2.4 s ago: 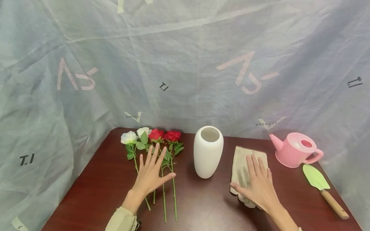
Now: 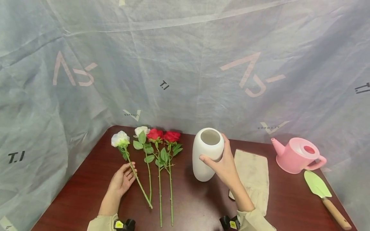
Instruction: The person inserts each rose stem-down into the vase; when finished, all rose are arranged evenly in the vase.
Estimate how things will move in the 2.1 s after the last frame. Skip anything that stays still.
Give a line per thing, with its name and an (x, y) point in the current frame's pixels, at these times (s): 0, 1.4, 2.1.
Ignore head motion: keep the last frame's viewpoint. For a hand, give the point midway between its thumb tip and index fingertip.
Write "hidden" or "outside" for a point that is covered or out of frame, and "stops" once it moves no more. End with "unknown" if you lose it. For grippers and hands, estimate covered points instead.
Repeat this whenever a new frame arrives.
large white rose: (129, 162) (117, 149) (112, 145)
left hand: (134, 163) (131, 150) (129, 144)

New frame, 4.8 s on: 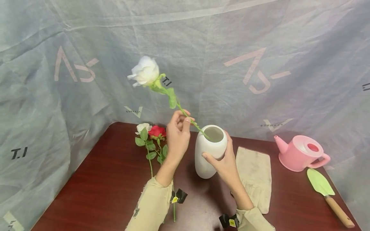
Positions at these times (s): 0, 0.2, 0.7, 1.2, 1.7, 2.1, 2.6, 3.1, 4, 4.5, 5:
large white rose: (175, 103) (188, 104) (211, 108) (227, 114) (231, 122) stops
cream white rose: (149, 156) (149, 156) (149, 156) (149, 156) (149, 156) (149, 156) (149, 156) (149, 157) (143, 158) (141, 157) (138, 157)
left hand: (192, 117) (200, 121) (211, 127) (217, 133) (214, 127) (186, 134) (156, 172) (153, 171) (151, 173) (150, 170) (146, 167)

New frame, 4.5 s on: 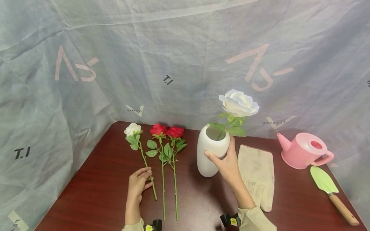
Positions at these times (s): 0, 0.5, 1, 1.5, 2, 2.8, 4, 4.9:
cream white rose: (143, 156) (141, 155) (141, 152) (144, 146) (143, 139) (151, 113) (165, 109) (161, 109)
left hand: (152, 169) (148, 165) (151, 161) (157, 157) (164, 149) (186, 122) (206, 125) (168, 112)

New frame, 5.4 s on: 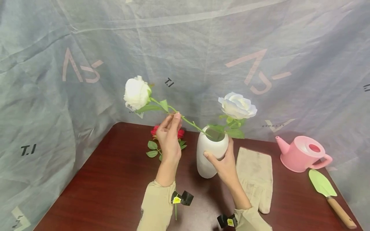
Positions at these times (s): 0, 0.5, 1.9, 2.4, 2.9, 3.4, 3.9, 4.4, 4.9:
cream white rose: (170, 108) (183, 107) (205, 118) (209, 121) stops
large red rose: (158, 153) (158, 153) (158, 153) (158, 153) (158, 153) (158, 153) (160, 163) (159, 163) (155, 161)
left hand: (181, 114) (194, 115) (205, 127) (182, 138) (149, 168) (163, 172) (166, 173) (165, 172) (163, 170)

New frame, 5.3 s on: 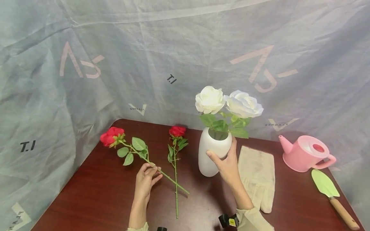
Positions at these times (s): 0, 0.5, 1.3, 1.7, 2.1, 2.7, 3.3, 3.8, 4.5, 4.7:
large red rose: (146, 160) (138, 156) (128, 148) (135, 136) (148, 123) (164, 113) (181, 113) (194, 114) stops
left hand: (158, 168) (155, 162) (152, 148) (162, 136) (174, 128) (190, 123) (202, 126) (211, 131) (195, 114) (197, 115)

